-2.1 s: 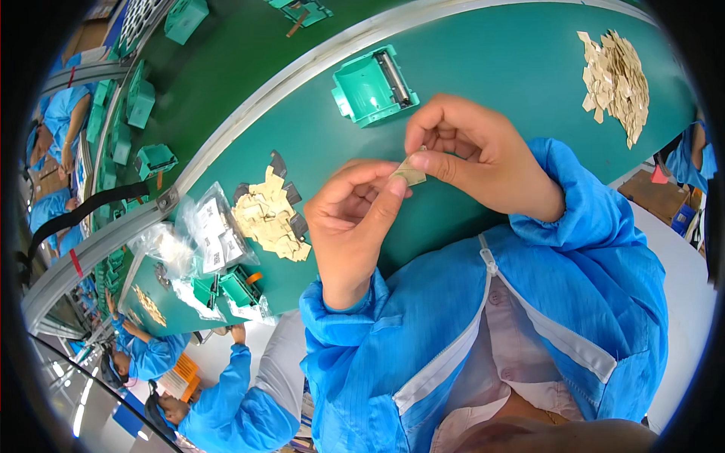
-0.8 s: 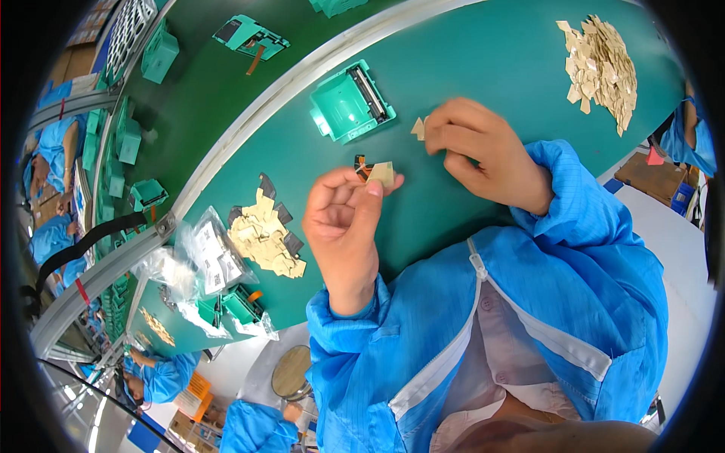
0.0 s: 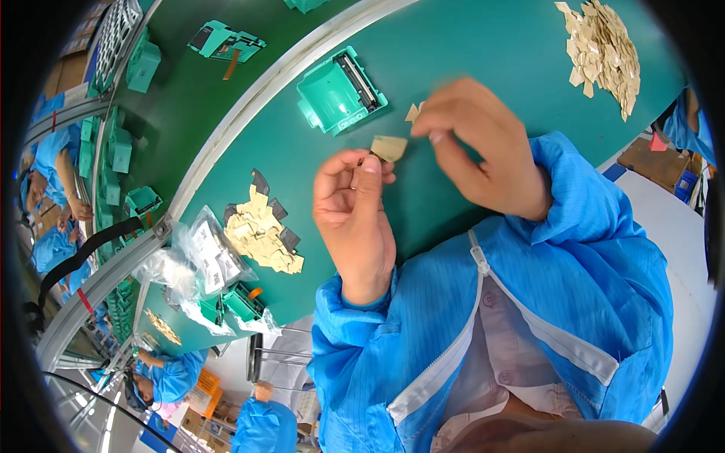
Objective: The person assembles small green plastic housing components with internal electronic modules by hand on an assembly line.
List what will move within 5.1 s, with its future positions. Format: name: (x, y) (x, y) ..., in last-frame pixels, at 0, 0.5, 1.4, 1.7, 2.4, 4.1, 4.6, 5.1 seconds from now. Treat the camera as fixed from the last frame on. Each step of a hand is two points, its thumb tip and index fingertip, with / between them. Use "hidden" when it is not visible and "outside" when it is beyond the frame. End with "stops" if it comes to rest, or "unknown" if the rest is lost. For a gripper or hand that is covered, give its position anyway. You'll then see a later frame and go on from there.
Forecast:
black adhesive patch: (385, 149) (388, 147) (395, 153) (402, 157) (448, 223) (348, 72) (398, 78) (329, 93)
green plastic housing: (341, 91) (341, 91) (341, 91) (341, 91) (341, 91) (392, 182) (381, 187) (333, 158)
left hand: (371, 164)/(366, 150) (386, 161)/(374, 147) (387, 168)/(369, 146) (404, 168)/(381, 142) (433, 211)/(370, 181) (335, 149)/(345, 114) (368, 157)/(365, 137) (282, 109)/(293, 92)
right hand: (432, 134)/(414, 124) (412, 159)/(412, 146) (436, 151)/(436, 129) (424, 168)/(422, 156) (448, 208)/(439, 198) (414, 174)/(375, 61) (405, 182)/(410, 81) outside

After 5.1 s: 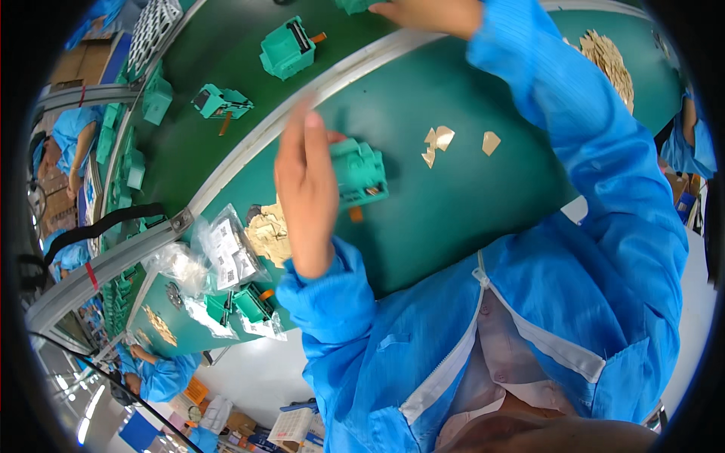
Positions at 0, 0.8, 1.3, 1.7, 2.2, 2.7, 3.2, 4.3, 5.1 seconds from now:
black adhesive patch: (362, 115) (277, 136) outside outside (347, 9) (347, 54) hidden (473, 192) (461, 203)
green plastic housing: (357, 173) (308, 238) (267, 258) (360, 247) (374, 258) (368, 203) (344, 249) (431, 208) (428, 217)
green plastic housing: (357, 5) (258, 180) (235, 206) stops
green plastic housing: hidden (347, 95) (280, 180) stops
green plastic housing: hidden outside outside outside (337, 123) (333, 123) (314, 135) stops
green plastic housing: hidden outside outside outside outside (408, 34) (367, 103) stops
green plastic housing: hidden outside outside outside outside outside outside (432, 93) (432, 93)
left hand: (318, 124)/(326, 111) (272, 208)/(275, 187) (232, 238)/(228, 218) (332, 198)/(335, 155) (366, 214)/(368, 167) (346, 160)/(340, 132) (298, 209)/(297, 175) (410, 199)/(426, 170) (433, 198)/(432, 181)
right hand: outside (371, 131)/(297, 124) (369, 25)/outside (407, 13)/outside outside (436, 73)/(365, 46) outside (476, 180)/(475, 177) (460, 192)/(468, 188)

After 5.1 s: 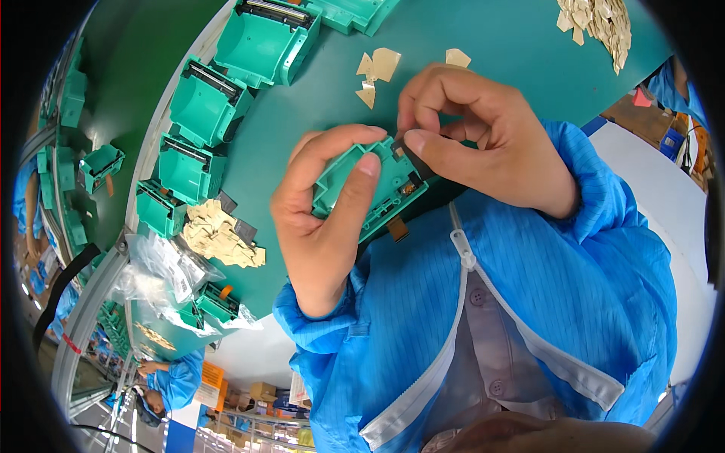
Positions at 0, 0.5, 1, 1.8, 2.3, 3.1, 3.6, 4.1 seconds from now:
black adhesive patch: (417, 161) (410, 166) (405, 178) (397, 198) (386, 213) (382, 214) (371, 207) (360, 215)
green plastic housing: (369, 187) (365, 184) (365, 186) (368, 203) (367, 207) (357, 209) (351, 209) (347, 213)
left hand: (372, 158)/(367, 134) (388, 176)/(375, 141) (385, 170)/(375, 142) (366, 209)/(353, 178) (354, 224)/(344, 196) (341, 226)/(329, 200) (335, 225)/(322, 200) (327, 232)/(316, 208)

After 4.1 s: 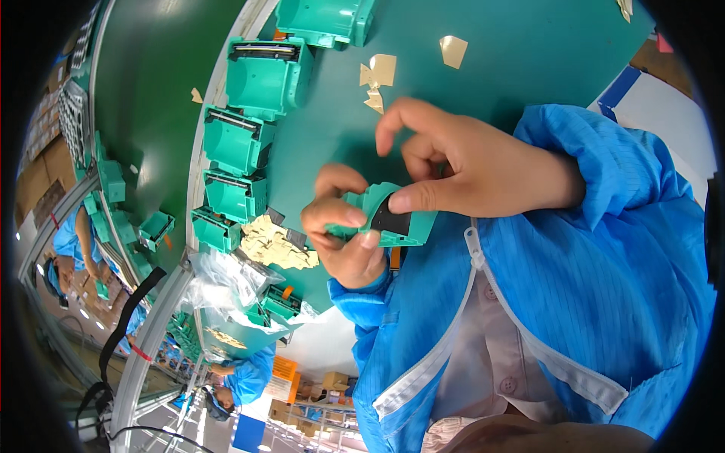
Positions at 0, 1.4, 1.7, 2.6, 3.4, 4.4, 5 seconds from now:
black adhesive patch: hidden hidden (254, 258) (354, 159) (349, 163) (345, 141) (355, 146)
left hand: (366, 234)/(351, 215) (284, 245)/(277, 245) (263, 257)/(251, 253) (371, 174)/(356, 162) (354, 181)/(342, 169) (355, 160)/(335, 152) (363, 161)/(346, 155)
right hand: (397, 200)/(395, 172) (108, 16)/outside (316, 196)/(293, 184) (381, 165)/(365, 152) (435, 109)/(432, 102) (388, 149)/(373, 129) (383, 142)/(374, 133)

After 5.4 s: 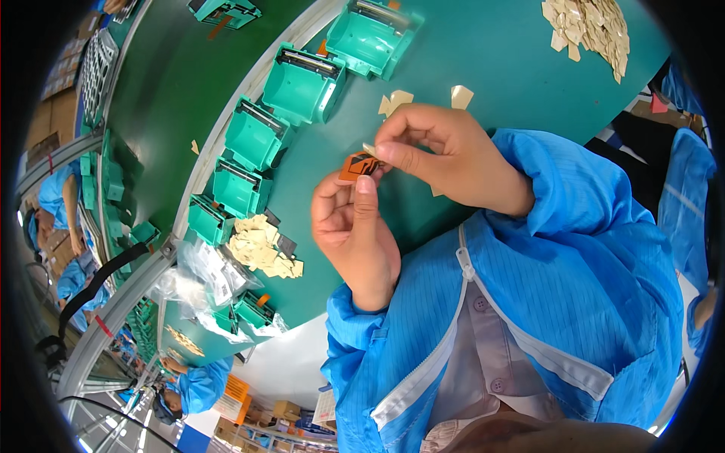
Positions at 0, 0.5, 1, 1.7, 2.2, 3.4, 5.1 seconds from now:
black adhesive patch: (359, 168) (382, 186) (404, 161) (361, 75) outside hidden outside
green plastic housing: hidden hidden hidden outside (384, 117) (374, 189) (234, 5)
beige backing paper scrap: (370, 149) (430, 172) stops
left hand: (365, 183)/(352, 168) (366, 204)/(383, 204) (391, 190)/(399, 183) (354, 192)/(360, 174) (311, 232)/(257, 166) (311, 174)/(345, 134) (284, 201)/(227, 190)
right hand: (382, 159)/(378, 151) (443, 150)/(426, 150) (414, 161)/(413, 151) unknown

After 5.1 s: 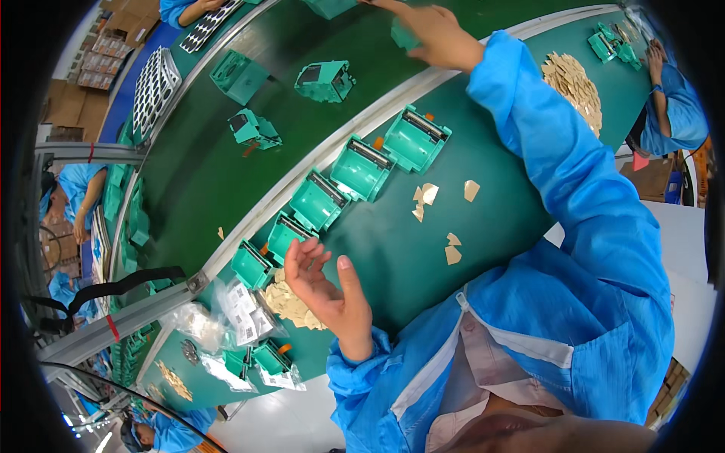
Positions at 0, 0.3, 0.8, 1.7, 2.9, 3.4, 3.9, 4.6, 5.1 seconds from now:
black adhesive patch: (365, 2) (384, 55) (419, 188) (453, 266) (444, 271) (440, 282) (436, 289) (433, 289) (430, 291)
green plastic housing: (407, 32) (416, 75) (422, 281) (421, 278) (419, 285) stops
left hand: (341, 257)/(294, 239) (376, 254)/(344, 228) (425, 269)/(421, 242) (434, 274)/(429, 250) (429, 276)/(428, 256) (426, 290)/(415, 265) (423, 298)/(402, 274) (423, 297)/(402, 275) unknown
right hand: (405, 49)/(374, 6) (447, 58)/(427, 21) (447, 245)/(429, 192) (443, 255)/(450, 250) (441, 259)/(453, 257) (441, 273)/(444, 278) (437, 281)/(442, 285) (436, 282)/(439, 284) (435, 286)/(437, 285)

